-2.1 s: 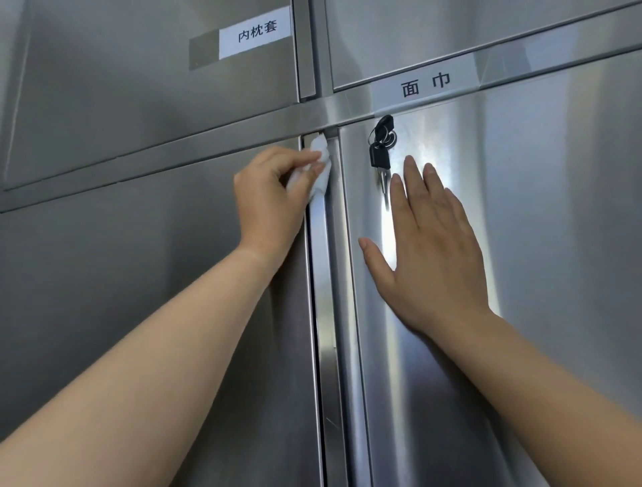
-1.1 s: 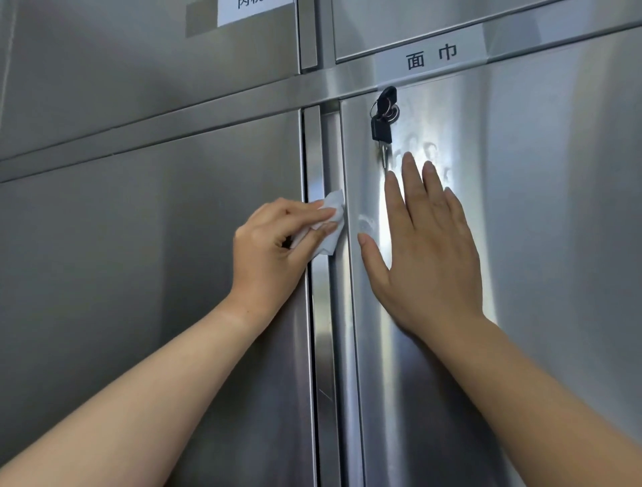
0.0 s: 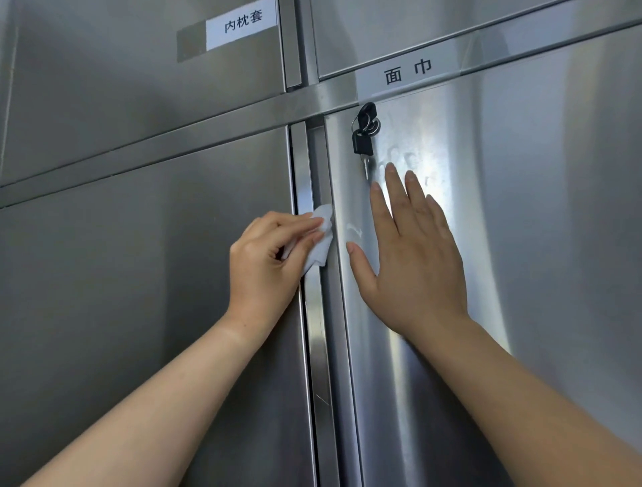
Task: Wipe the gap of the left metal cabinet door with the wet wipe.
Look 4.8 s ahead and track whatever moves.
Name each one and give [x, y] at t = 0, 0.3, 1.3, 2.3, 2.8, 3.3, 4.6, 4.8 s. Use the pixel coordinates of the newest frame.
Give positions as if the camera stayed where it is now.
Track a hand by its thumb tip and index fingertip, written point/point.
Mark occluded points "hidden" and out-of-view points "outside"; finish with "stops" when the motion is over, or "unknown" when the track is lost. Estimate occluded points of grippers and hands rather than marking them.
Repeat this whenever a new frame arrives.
white wet wipe: [317, 236] [318, 264] [323, 291] [328, 326] [328, 326] [332, 382] [337, 443] [337, 468]
left hand: [315, 230]/[316, 220] [317, 259]/[319, 247] [320, 290]/[320, 279] [324, 319]/[323, 311] [325, 321]/[324, 313] [329, 381]/[329, 367] [335, 436]/[331, 415] [334, 457]/[333, 439]
right hand: [357, 235]/[384, 180] [358, 236]/[385, 181] [375, 297]/[388, 240] [375, 297]/[388, 238] [376, 296]/[388, 240] [383, 409]/[393, 344] stops

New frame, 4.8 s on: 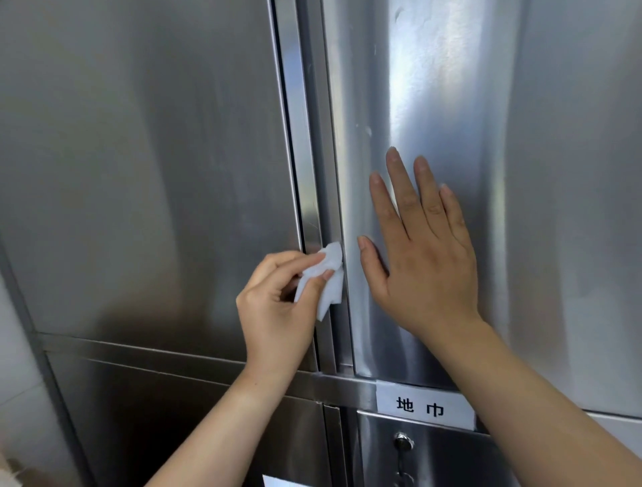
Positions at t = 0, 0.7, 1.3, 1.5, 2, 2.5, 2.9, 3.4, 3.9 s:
white wet wipe: [324, 276] [332, 329] [337, 372] [330, 307] [322, 231] [322, 234] [334, 348] [335, 381] [335, 457]
left hand: [322, 270]/[320, 253] [331, 326]/[330, 313] [330, 367]/[332, 357] [324, 299]/[323, 288] [317, 220]/[315, 210] [316, 226]/[313, 216] [332, 349]/[328, 333] [333, 373]/[328, 358] [325, 448]/[323, 435]
right hand: [371, 227]/[388, 165] [372, 227]/[387, 164] [371, 225]/[385, 164] [371, 280]/[384, 224] [376, 290]/[387, 237] [376, 290]/[387, 237] [377, 288]/[388, 238] [381, 346]/[392, 292] outside/[420, 438]

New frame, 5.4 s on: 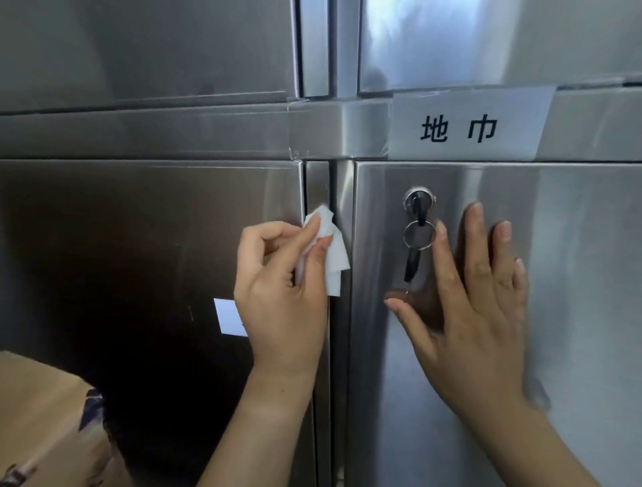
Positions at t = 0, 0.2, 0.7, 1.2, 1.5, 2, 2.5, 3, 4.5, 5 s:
white wet wipe: [325, 251] [325, 238] [324, 244] [321, 207] [317, 290] [321, 314] [327, 327] [326, 321] [322, 385] [324, 394]
left hand: [314, 239]/[307, 218] [318, 223]/[309, 198] [316, 231]/[306, 212] [315, 192]/[303, 173] [306, 279]/[305, 261] [317, 300]/[312, 285] [322, 314]/[314, 297] [322, 309]/[315, 294] [318, 376]/[314, 363] [316, 383]/[315, 365]
right hand: [396, 288]/[449, 218] [393, 296]/[447, 223] [387, 288]/[443, 224] [386, 288]/[445, 225] [388, 291]/[444, 230] [378, 318]/[430, 267] [383, 333]/[433, 284] [382, 331]/[431, 282] [371, 363]/[415, 323] [373, 362]/[415, 323]

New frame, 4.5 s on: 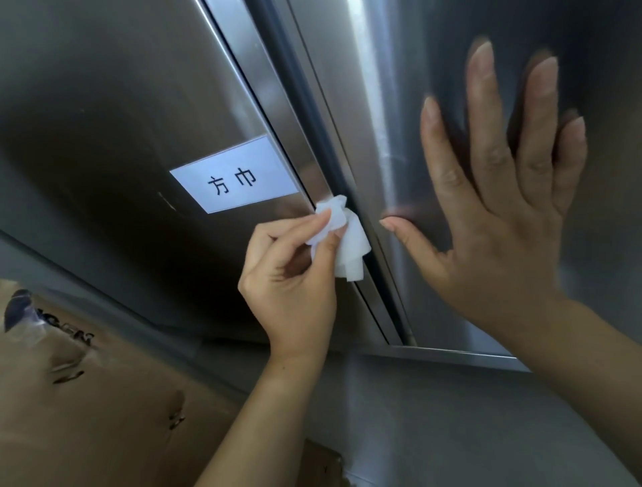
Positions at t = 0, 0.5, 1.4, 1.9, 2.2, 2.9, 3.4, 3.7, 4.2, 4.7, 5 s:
white wet wipe: [340, 238] [346, 248] [352, 244] [364, 266] [364, 248] [374, 286] [381, 300] [390, 318] [394, 341] [395, 327] [396, 325]
left hand: [334, 230]/[319, 214] [336, 239]/[323, 216] [337, 235]/[321, 227] [351, 255]/[336, 246] [345, 235]/[333, 231] [361, 273]/[350, 269] [367, 286]/[358, 285] [375, 299]/[367, 296] [376, 325]/[370, 321] [378, 311]/[373, 311] [381, 310]/[377, 308]
right hand: [395, 188]/[451, 88] [397, 187]/[451, 88] [413, 213]/[451, 110] [420, 230]/[455, 146] [421, 227]/[455, 146] [421, 229]/[453, 150] [428, 273]/[447, 218] [429, 273]/[446, 220] [427, 274]/[443, 223] [429, 271]/[446, 220] [427, 270]/[446, 218]

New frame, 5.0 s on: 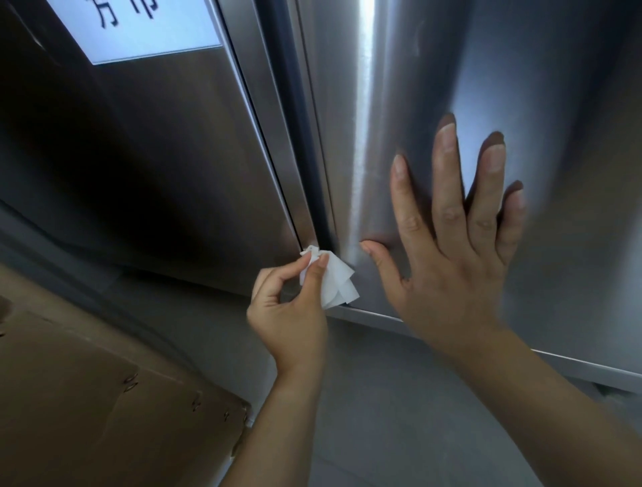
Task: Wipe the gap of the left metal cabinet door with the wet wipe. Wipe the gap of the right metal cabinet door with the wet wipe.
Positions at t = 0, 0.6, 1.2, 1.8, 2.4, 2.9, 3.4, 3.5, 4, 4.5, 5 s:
white wet wipe: [329, 277] [334, 299] [338, 320] [267, 302] [51, 123] hidden hidden hidden hidden hidden hidden
left hand: [317, 258]/[312, 255] [324, 283]/[319, 281] [331, 304]/[327, 301] [255, 278]/[252, 273] [7, 10]/outside unknown
right hand: [375, 216]/[411, 147] [375, 218]/[411, 149] [376, 216]/[415, 146] [397, 238]/[433, 138] unknown

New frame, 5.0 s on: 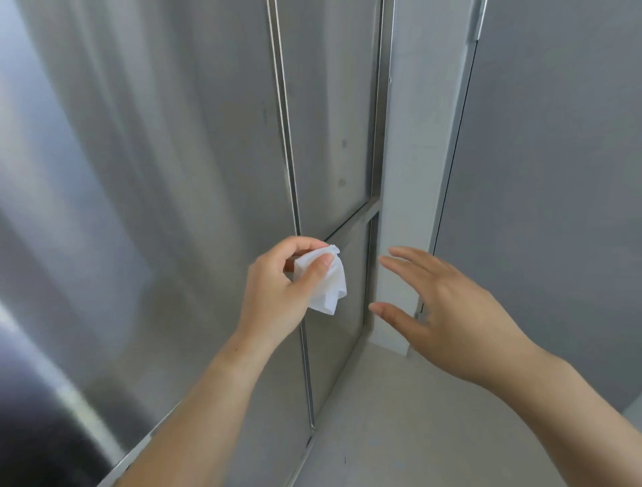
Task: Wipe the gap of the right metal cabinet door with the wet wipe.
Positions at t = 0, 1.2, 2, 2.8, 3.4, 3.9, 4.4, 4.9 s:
white wet wipe: [322, 278] [338, 86] outside outside outside outside stops
left hand: [329, 255]/[330, 252] [322, 58]/[320, 49] outside outside outside outside outside outside
right hand: [375, 305]/[373, 248] [333, 89]/[340, 55] outside outside outside outside outside outside

